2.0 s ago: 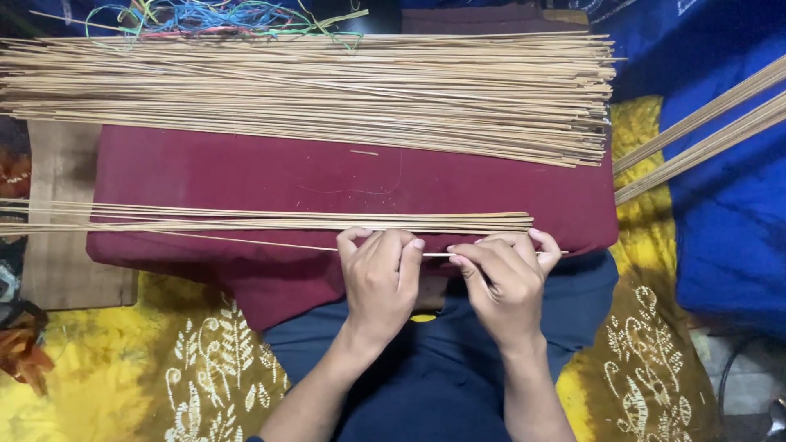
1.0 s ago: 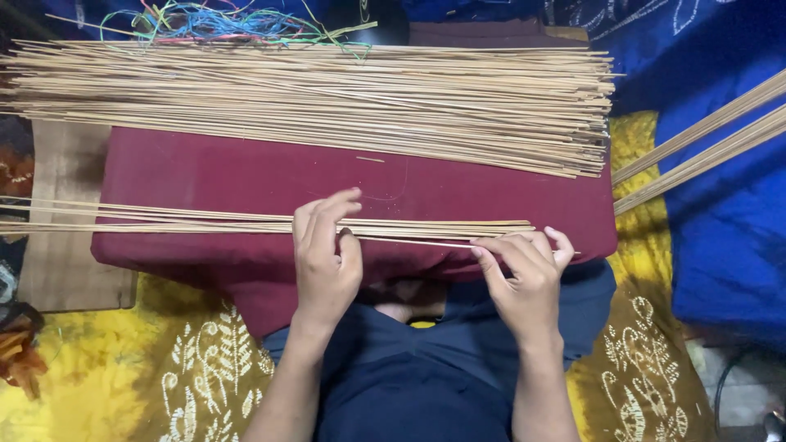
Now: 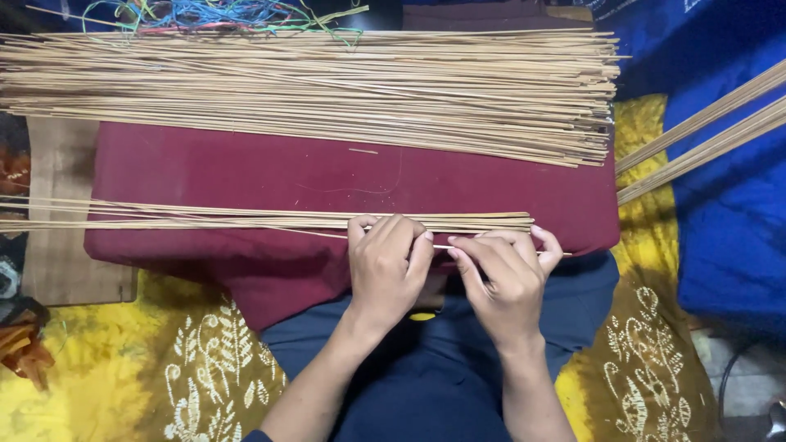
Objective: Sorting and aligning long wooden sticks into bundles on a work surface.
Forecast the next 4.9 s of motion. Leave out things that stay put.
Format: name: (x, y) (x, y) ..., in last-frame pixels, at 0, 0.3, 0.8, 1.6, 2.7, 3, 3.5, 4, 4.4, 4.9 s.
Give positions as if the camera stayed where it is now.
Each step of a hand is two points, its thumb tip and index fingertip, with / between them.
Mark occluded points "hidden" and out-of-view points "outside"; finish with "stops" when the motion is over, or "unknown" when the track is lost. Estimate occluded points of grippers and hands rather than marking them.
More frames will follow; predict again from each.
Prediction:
long thin wooden stick: (279, 228) (274, 226) (263, 244) (250, 255) (256, 250) (265, 251) (272, 243) (275, 243) (272, 238) (270, 232)
left hand: (429, 229)/(426, 244) (400, 220)/(399, 241) (402, 242)/(390, 247) (408, 241)/(398, 242) (407, 239)/(395, 245) (400, 240)/(389, 245) (429, 246)/(426, 243) (422, 232)/(422, 246) (409, 224)/(412, 240) (378, 221)/(386, 240)
right hand: (453, 245)/(451, 245) (445, 251)/(447, 240) (431, 252)/(433, 246) (445, 233)/(443, 242) (444, 238)/(443, 242) (445, 247)/(452, 234) (452, 245)/(450, 244) (451, 244)/(447, 243) (446, 241)/(443, 242) (455, 238)/(453, 236)

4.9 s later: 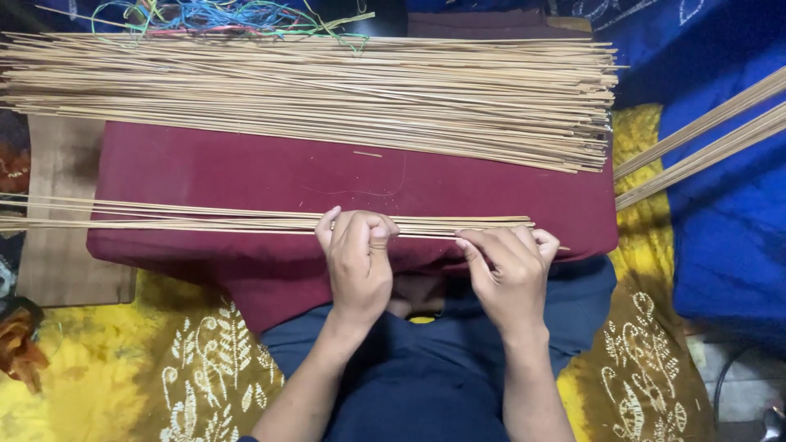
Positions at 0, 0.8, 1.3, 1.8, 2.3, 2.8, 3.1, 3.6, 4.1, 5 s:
long thin wooden stick: (276, 230) (288, 226) (321, 239) (363, 244) (364, 254) (411, 237) (416, 256) (361, 238) (251, 235) hidden
left hand: (384, 220)/(391, 239) (366, 221)/(359, 215) (393, 242)/(386, 238) (368, 238)/(365, 241) (402, 248)/(396, 244) (357, 233)/(346, 241) (418, 252)/(404, 257) (362, 231)/(352, 233) (343, 224)/(338, 228) (374, 232)/(355, 219)
right hand: (459, 238)/(457, 236) (498, 233)/(498, 233) (445, 243)/(442, 242) (464, 241)/(458, 242) (445, 249)/(439, 250) (473, 240)/(472, 239) (427, 258)/(423, 258) (454, 240)/(450, 241) (472, 229)/(469, 229) (505, 247)/(504, 229)

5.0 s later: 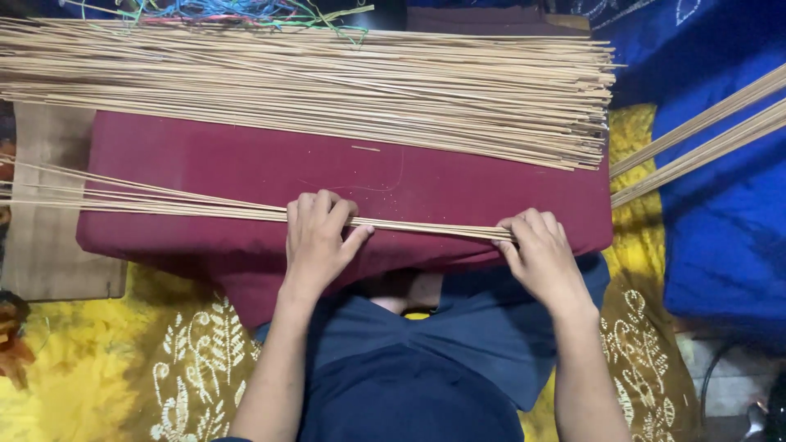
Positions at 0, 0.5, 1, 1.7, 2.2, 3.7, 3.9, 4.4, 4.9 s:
left hand: (373, 229)/(353, 216) (370, 228)/(356, 209) (353, 215)/(340, 207) (375, 220)/(355, 204) (371, 218)/(351, 210) (364, 209)/(361, 209) stops
right hand: (501, 245)/(500, 228) (510, 226)/(502, 220) (567, 178)/(537, 155) (547, 190)/(497, 177) (476, 227)/(473, 214) (488, 217)/(485, 208) (488, 213)/(485, 213) (493, 215)/(495, 214) (494, 214)/(495, 211)

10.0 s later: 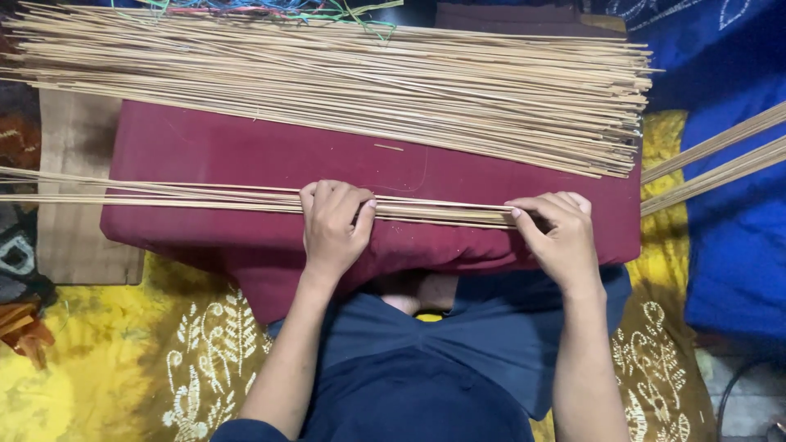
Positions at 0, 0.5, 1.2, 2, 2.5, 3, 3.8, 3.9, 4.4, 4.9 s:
small bundle of long wooden sticks: (278, 200) (279, 200) (283, 203) (287, 205) (279, 210) (283, 205) (291, 210) (292, 209) (294, 214) (288, 212)
left hand: (376, 199)/(374, 200) (399, 216)/(385, 191) (393, 212)/(382, 199) (331, 179)/(312, 133) (389, 221)/(374, 203) (372, 220)/(359, 212) (401, 229)/(387, 212) (403, 229)/(387, 217) (410, 232)/(395, 215) (409, 228)/(397, 217)
right hand: (513, 210)/(509, 207) (508, 242)/(507, 201) (511, 226)/(511, 215) (513, 219)/(507, 216) (515, 217)/(505, 216) (543, 224)/(528, 202) (584, 205)/(573, 198) (600, 207)/(574, 192) (598, 203)/(548, 183) (566, 213)/(532, 181)

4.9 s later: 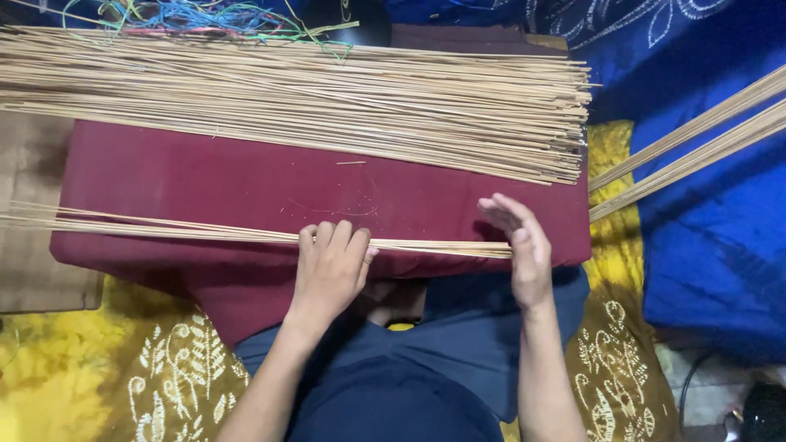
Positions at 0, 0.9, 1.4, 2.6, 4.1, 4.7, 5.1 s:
small bundle of long wooden sticks: (250, 236) (243, 234) (244, 234) (236, 228) stops
long thin wooden stick: hidden hidden hidden hidden (235, 231) (227, 250) (230, 245)
left hand: (377, 246)/(365, 234) (339, 240)/(333, 231) (341, 237)/(337, 228) (351, 169)/(350, 163) (351, 224)/(343, 220) (352, 248)/(342, 242) (354, 250)/(344, 245)
right hand: (525, 228)/(494, 196) (460, 246)/(458, 228) (461, 237)/(455, 226) (458, 186)/(453, 175) (458, 226)/(459, 224) (464, 259)/(450, 239) (455, 261)/(445, 244)

